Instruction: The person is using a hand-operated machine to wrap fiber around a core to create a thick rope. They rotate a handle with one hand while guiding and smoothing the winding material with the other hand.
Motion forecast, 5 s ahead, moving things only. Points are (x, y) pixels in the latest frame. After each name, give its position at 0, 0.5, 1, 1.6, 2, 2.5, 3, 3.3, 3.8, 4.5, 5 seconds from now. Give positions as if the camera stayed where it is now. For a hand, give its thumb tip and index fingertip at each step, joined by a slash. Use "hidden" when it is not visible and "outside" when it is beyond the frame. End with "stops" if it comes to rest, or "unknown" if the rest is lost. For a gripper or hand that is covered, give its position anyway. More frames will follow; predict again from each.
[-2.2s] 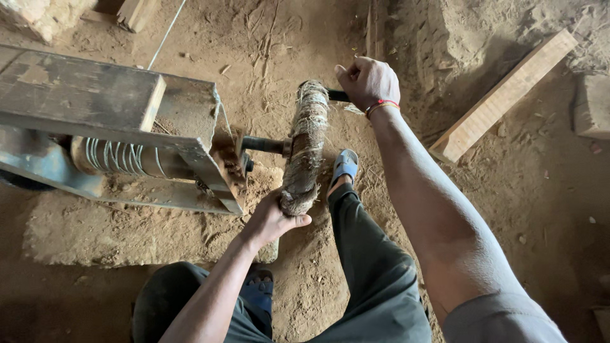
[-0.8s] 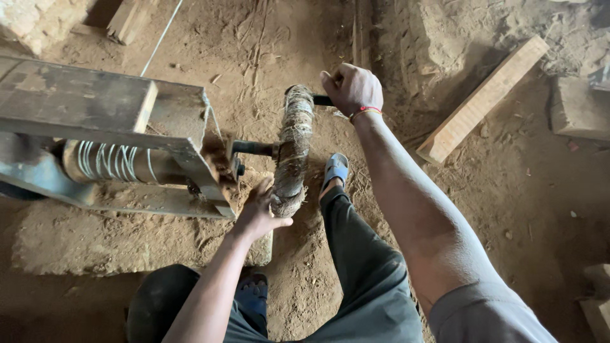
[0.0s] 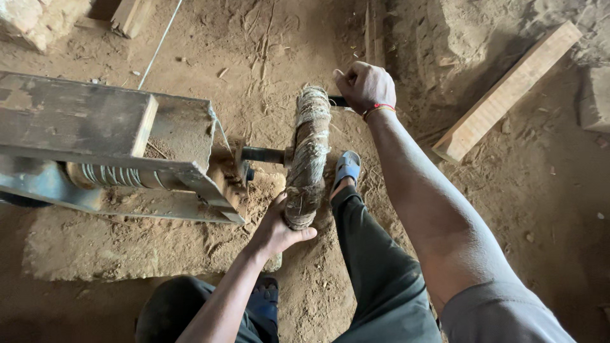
twine-wrapped handwheel with crank handle: (308, 157) (310, 156) (307, 157) (307, 158) (308, 159) (312, 159) (310, 153) (309, 158) (297, 158) (297, 167) (299, 164)
left hand: (315, 235)/(308, 202) (324, 235)/(311, 211) (294, 230)/(295, 182) (293, 232)/(297, 182) (297, 217)/(299, 188) (299, 203)/(301, 196) (318, 197)/(280, 153) (346, 155)/(322, 101) (313, 139)/(314, 93) (322, 128)/(309, 97) (321, 114)/(315, 109)
right hand: (335, 74)/(349, 83) (334, 78)/(348, 88) (334, 78)/(347, 88) (330, 109)/(344, 102) (333, 110)/(342, 109) (337, 118)/(339, 117) (331, 115)/(336, 115) (324, 112)/(335, 115) (320, 114)/(329, 107) (318, 131)/(327, 125) (318, 137)/(327, 134)

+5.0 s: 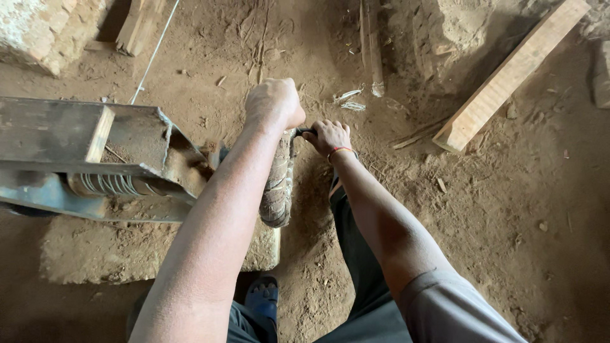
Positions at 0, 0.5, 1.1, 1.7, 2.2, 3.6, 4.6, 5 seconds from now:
left hand: (288, 111)/(283, 107) (290, 103)/(286, 100) (286, 153)/(271, 112) (278, 137)/(277, 93) (282, 125)/(278, 94) (286, 106)/(284, 105) (286, 102)/(280, 101) (282, 168)/(262, 133)
right hand: (303, 135)/(314, 131) (303, 141)/(314, 137) (301, 143)/(313, 137) (300, 156)/(311, 149) (299, 165)/(312, 161) (298, 179)/(312, 182) (298, 182)/(312, 184) (303, 189)/(310, 179)

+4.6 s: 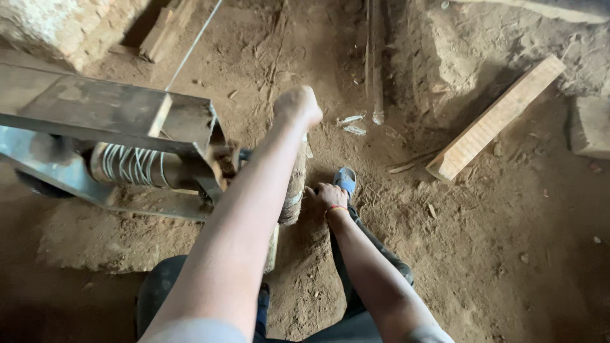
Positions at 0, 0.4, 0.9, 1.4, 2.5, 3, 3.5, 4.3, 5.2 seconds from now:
left hand: (309, 113)/(303, 112) (305, 167)/(295, 133) (300, 158)/(299, 115) (307, 143)/(297, 103) (310, 123)/(300, 103) (313, 120)/(303, 105) (318, 119)/(307, 106) (302, 219)/(283, 181) (303, 221)/(294, 184)
right hand: (306, 188)/(318, 192) (310, 195)/(316, 187) (307, 194)/(315, 193) (306, 200)/(318, 202) (308, 216)/(320, 215) (312, 210)/(320, 201) (283, 170)/(303, 138) (276, 188)/(308, 145) (285, 165)/(317, 118)

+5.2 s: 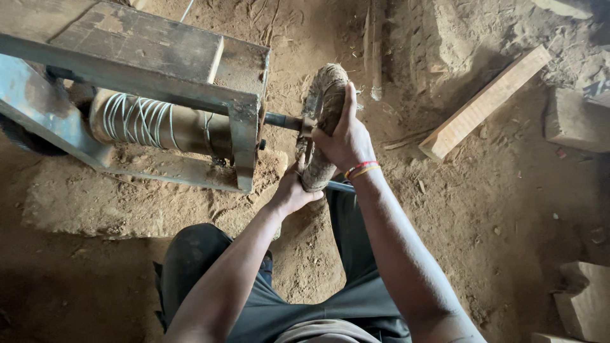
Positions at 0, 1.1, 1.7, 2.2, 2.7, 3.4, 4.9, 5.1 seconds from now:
left hand: (324, 193)/(314, 154) (320, 186)/(306, 147) (325, 171)/(325, 161) (325, 187)/(326, 163) (324, 178)/(323, 164) (330, 170)/(328, 160) (324, 198)/(307, 160) (328, 196)/(309, 161)
right hand: (318, 132)/(359, 83) (322, 100)/(350, 59) (322, 87)/(342, 61) (323, 75)/(329, 75) (324, 66)/(325, 76) (321, 102)/(322, 73) (319, 81)/(313, 74) (318, 79)/(313, 78)

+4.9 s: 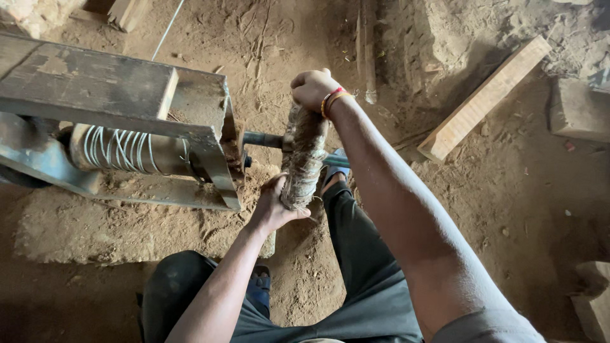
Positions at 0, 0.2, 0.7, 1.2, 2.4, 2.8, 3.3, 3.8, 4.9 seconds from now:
left hand: (310, 214)/(293, 175) (314, 213)/(294, 176) (309, 215)/(295, 173) (302, 201)/(298, 165) (296, 195)/(294, 162) (295, 192)/(298, 164) (295, 175)/(301, 165) (302, 219)/(277, 173) (310, 219)/(303, 175)
right hand: (298, 95)/(292, 87) (299, 91)/(294, 90) (299, 91)/(293, 87) (299, 91)/(292, 86) (307, 55)/(318, 45) (338, 103)/(345, 106) (338, 81)/(352, 89) (341, 71)/(353, 81) (338, 81)/(346, 84)

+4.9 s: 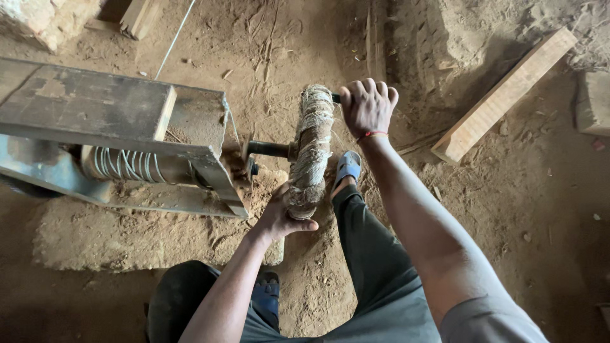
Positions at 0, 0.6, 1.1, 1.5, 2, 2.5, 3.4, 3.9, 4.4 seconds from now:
left hand: (316, 231)/(309, 185) (315, 227)/(314, 189) (296, 216)/(304, 178) (304, 206)/(310, 190) (303, 205)/(303, 188) (309, 225)/(310, 193) (319, 196)/(316, 197) (314, 215)/(316, 189) (316, 199)/(319, 192)
right hand: (343, 89)/(352, 92) (335, 100)/(343, 100) (333, 104)/(338, 98) (338, 110)/(340, 104) (337, 114)/(339, 113) (335, 114)/(338, 112) (345, 139)/(342, 134) (342, 134)/(338, 131) (333, 145)/(333, 140)

